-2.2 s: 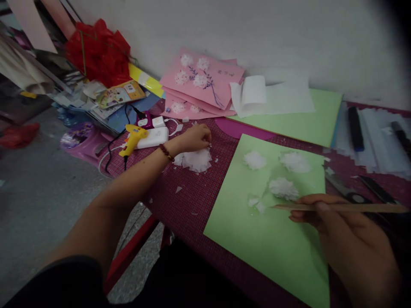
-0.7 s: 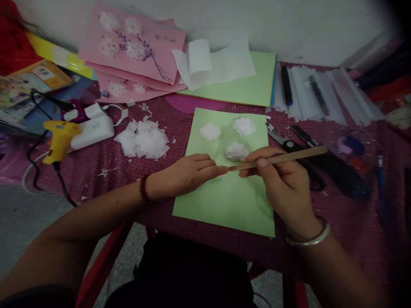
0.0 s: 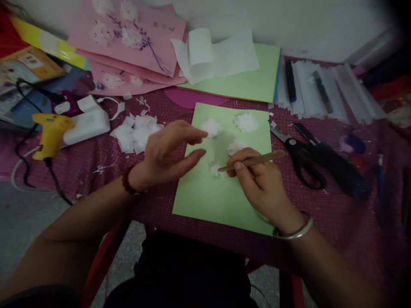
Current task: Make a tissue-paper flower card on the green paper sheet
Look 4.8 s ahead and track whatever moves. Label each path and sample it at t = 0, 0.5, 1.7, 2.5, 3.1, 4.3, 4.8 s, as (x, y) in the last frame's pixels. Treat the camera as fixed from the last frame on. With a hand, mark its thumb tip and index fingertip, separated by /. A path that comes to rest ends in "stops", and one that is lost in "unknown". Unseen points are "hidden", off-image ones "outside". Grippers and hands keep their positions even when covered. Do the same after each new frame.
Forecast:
wooden stick: (252, 162) (276, 150) (277, 157) (263, 160) (260, 164) (296, 146) (266, 163)
small white tissue piece: hidden hidden (205, 135) (219, 170) (218, 169) hidden hidden
left hand: (205, 153)/(210, 142) (164, 104)/(160, 108) (204, 137)/(202, 138) (218, 168)/(220, 171) (217, 162)/(220, 164) (195, 138)/(197, 142) (198, 145)/(200, 149)
right hand: (235, 163)/(228, 171) (266, 153)/(256, 156) (259, 156)/(248, 163) (245, 162)/(236, 168) (241, 166)/(232, 171) (280, 145)/(274, 148) (246, 164)/(237, 174)

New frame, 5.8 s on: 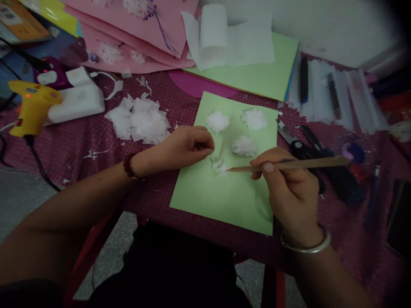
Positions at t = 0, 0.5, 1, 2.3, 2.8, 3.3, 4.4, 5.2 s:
wooden stick: (287, 165) (272, 172) (270, 172) hidden hidden (277, 154) (275, 159) (276, 145)
small white tissue piece: hidden hidden hidden hidden (149, 97) hidden hidden (221, 162)
left hand: (210, 150)/(211, 155) (205, 148)/(208, 153) (205, 147)/(207, 153) (135, 98)/(130, 107) (145, 91)/(147, 96) (139, 85)/(137, 84) (219, 127)/(219, 134) (221, 160)/(222, 164)
right hand: (262, 165)/(250, 174) (248, 171)/(240, 173) (246, 171)/(237, 173) unknown

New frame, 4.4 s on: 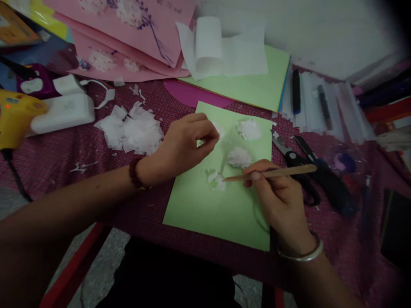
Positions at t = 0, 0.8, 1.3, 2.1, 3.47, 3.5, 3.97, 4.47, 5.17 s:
wooden stick: (270, 174) (271, 160) (261, 161) (269, 160) (299, 157) (300, 157) (291, 167) (294, 174) (299, 187)
small white tissue piece: hidden (217, 175) (213, 162) (211, 160) hidden hidden (207, 144) (210, 160) (215, 183)
left hand: (213, 140)/(213, 147) (216, 172)/(217, 176) (211, 156)/(214, 158) (214, 145)/(213, 157) (215, 167)/(213, 172) (214, 167)/(213, 173) (205, 145)/(204, 145) (209, 163)/(204, 171) (208, 189)/(206, 187)
right hand: (251, 173)/(242, 178) (257, 157)/(248, 160) (247, 159)/(242, 164) (258, 157)/(256, 161) (303, 153)/(300, 154) (304, 153)/(301, 154) (262, 167)/(254, 171) unknown

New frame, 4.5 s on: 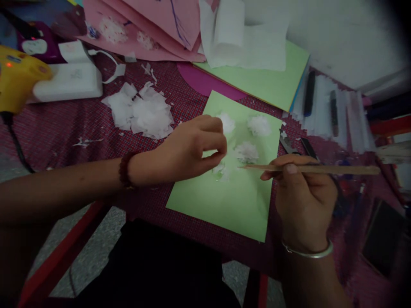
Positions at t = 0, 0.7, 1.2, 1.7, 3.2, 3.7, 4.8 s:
wooden stick: (305, 171) (311, 182) (272, 182) (312, 181) (305, 181) (296, 168) (262, 171)
small white tissue piece: (221, 150) (223, 173) (218, 174) hidden hidden hidden hidden
small white tissue piece: (219, 151) (219, 151) (219, 151) (219, 151) (220, 150) hidden (241, 159)
left hand: (221, 152)/(215, 160) (216, 178)/(213, 177) (209, 167)/(217, 169) (205, 153)/(214, 153) (215, 146)/(214, 150) (219, 146)/(220, 141) (234, 166)/(240, 159)

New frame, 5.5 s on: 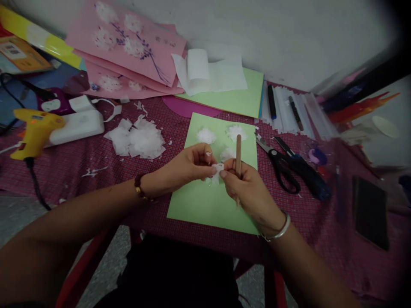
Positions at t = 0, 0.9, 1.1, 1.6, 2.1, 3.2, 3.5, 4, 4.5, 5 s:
wooden stick: (238, 170) (247, 181) (252, 174) (252, 172) (264, 167) (247, 173) (248, 169) (253, 165) (251, 161) (271, 160)
small white tissue piece: (217, 169) (199, 146) (202, 151) (209, 163) (213, 176) (212, 177) (210, 174) hidden hidden hidden
left hand: (221, 172)/(208, 162) (191, 150)/(194, 149) (193, 155)/(198, 153) (199, 164)/(203, 167) (205, 180)/(203, 187) (205, 173)/(207, 178) (201, 174)/(210, 175) (205, 174)/(207, 177) (201, 165)/(208, 167) (186, 187)/(171, 195)
right hand: (216, 172)/(221, 173) (223, 179)/(216, 180) (228, 173)/(222, 176) (228, 173)/(223, 179) (235, 167)/(229, 170) (225, 176)/(220, 184) (226, 170)/(221, 176) (231, 166)/(227, 170) (233, 161)/(229, 163) (250, 160)/(246, 160)

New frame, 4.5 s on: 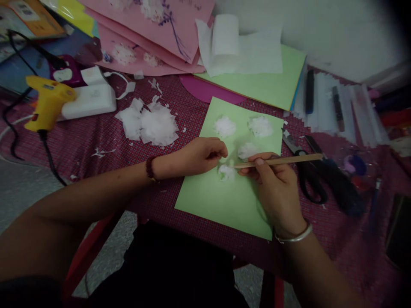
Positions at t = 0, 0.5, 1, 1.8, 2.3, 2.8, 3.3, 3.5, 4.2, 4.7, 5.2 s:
wooden stick: (278, 162) (308, 164) (291, 166) (293, 176) (287, 177) (317, 173) (281, 165) (278, 166) (284, 184) (294, 183) (291, 174)
white tissue square: hidden hidden hidden (219, 131) (219, 146) (217, 151) (237, 165) (238, 169) (222, 152) (221, 150) (231, 171)
white tissue scrap: hidden hidden hidden hidden hidden hidden (199, 136) (190, 134) stops
left hand: (216, 158)/(223, 161) (199, 180)/(182, 187) (157, 128)/(158, 125) (214, 135)/(216, 131) (214, 150)/(217, 146) (221, 155)/(216, 157) (208, 146)/(216, 134) (237, 169)/(235, 164) (222, 154)/(214, 156) (217, 151)/(215, 154) (224, 176)/(218, 183)
right hand: (255, 159)/(250, 160) (278, 160)/(274, 160) (260, 165)/(253, 167) (257, 173)/(249, 183) (252, 174)/(245, 175) (272, 168)/(261, 173) (243, 168)/(246, 177) (241, 171)/(244, 178) (240, 176)/(236, 173) (249, 173)/(244, 171) (248, 168)/(244, 167)

